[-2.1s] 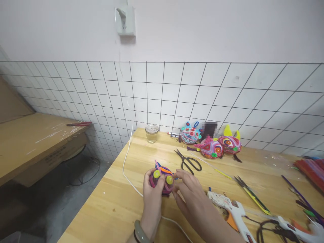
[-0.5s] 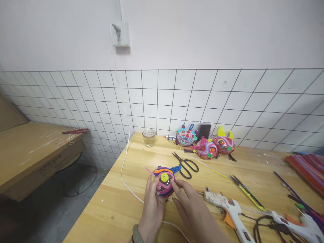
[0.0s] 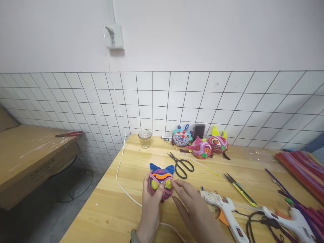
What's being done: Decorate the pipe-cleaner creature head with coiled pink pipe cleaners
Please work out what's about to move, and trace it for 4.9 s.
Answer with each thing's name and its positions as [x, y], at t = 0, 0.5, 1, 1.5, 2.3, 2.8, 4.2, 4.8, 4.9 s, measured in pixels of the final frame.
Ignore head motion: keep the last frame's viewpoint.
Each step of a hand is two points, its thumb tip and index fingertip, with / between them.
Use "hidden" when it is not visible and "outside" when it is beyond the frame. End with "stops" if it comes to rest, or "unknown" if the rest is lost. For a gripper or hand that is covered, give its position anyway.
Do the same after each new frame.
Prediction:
purple pipe-cleaner creature head with yellow eyes and blue ears: [161, 183] [161, 183] [162, 184] [163, 183] [166, 185] [166, 188] [168, 185] [166, 182] [166, 182]
left hand: [164, 181]/[154, 171] [161, 180]/[154, 172] [163, 181]/[158, 173] [168, 185]/[157, 171] [169, 184]/[163, 173] [169, 185]/[163, 177] [168, 184]/[164, 174] [170, 186]/[163, 173] [170, 187]/[161, 172]
right hand: [178, 197]/[170, 183] [178, 198]/[173, 182] [177, 197]/[168, 185] [175, 195]/[169, 183] [178, 197]/[173, 186] [174, 197]/[169, 188] [223, 182]/[215, 173] [225, 215]/[233, 226] [224, 214]/[232, 225]

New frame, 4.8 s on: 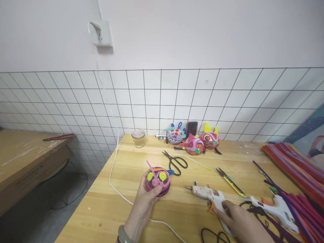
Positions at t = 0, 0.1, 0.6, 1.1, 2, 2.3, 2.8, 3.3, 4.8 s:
left hand: [162, 184]/[156, 172] [162, 185]/[154, 171] [162, 183]/[151, 170] [161, 182]/[151, 170] [161, 182]/[151, 170] [162, 184]/[152, 170] [166, 189]/[157, 171] [167, 191]/[159, 172] [163, 183]/[158, 172]
right hand: [216, 208]/[223, 217] [215, 207]/[223, 217] [216, 206]/[224, 217] [218, 206]/[223, 217] [216, 206]/[221, 216] [219, 202]/[223, 207] [184, 194]/[177, 188] [179, 194]/[171, 179] [177, 195]/[170, 178]

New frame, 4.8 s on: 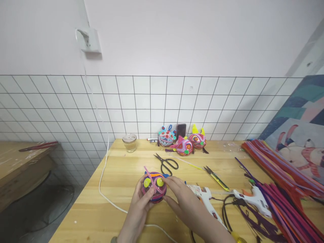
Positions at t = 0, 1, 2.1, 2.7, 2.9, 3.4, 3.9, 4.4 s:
left hand: [154, 186]/[150, 175] [156, 191]/[150, 175] [152, 193]/[151, 175] [154, 192]/[150, 173] [157, 193]/[151, 174] [155, 190]/[145, 173] [155, 193]/[144, 174] [154, 193]/[145, 175]
right hand: [168, 196]/[160, 180] [167, 190]/[161, 179] [168, 193]/[163, 182] [162, 194]/[157, 194] [159, 189]/[156, 186] [161, 197]/[155, 197] [163, 202]/[155, 200] [165, 198]/[159, 197]

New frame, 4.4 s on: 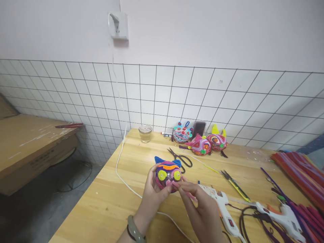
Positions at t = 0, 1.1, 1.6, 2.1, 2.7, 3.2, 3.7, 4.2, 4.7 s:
purple pipe-cleaner creature head with yellow eyes and blue ears: [168, 176] [166, 174] [169, 177] [173, 184] [172, 187] [169, 185] [171, 186] [173, 189] [173, 189]
left hand: [172, 184]/[162, 166] [164, 179]/[160, 163] [169, 182]/[164, 165] [173, 182]/[172, 170] [178, 189]/[174, 174] [178, 188]/[170, 172] [179, 189]/[172, 173] [182, 189]/[176, 178] [181, 189]/[175, 177]
right hand: [183, 191]/[177, 190] [179, 199]/[172, 190] [173, 194]/[167, 181] [178, 181]/[172, 177] [177, 181]/[179, 190] [177, 185]/[174, 188] [182, 180]/[182, 184] [184, 182]/[185, 189] [185, 188]/[185, 193]

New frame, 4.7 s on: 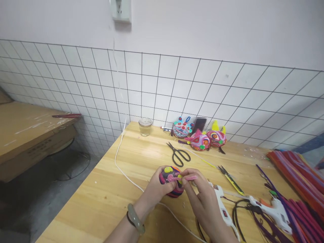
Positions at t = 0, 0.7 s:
purple pipe-cleaner creature head with yellow eyes and blue ears: [172, 181] [164, 171]
left hand: [179, 181]/[174, 169] [170, 172]/[163, 161]
right hand: [185, 180]/[184, 185] [203, 179]/[200, 173]

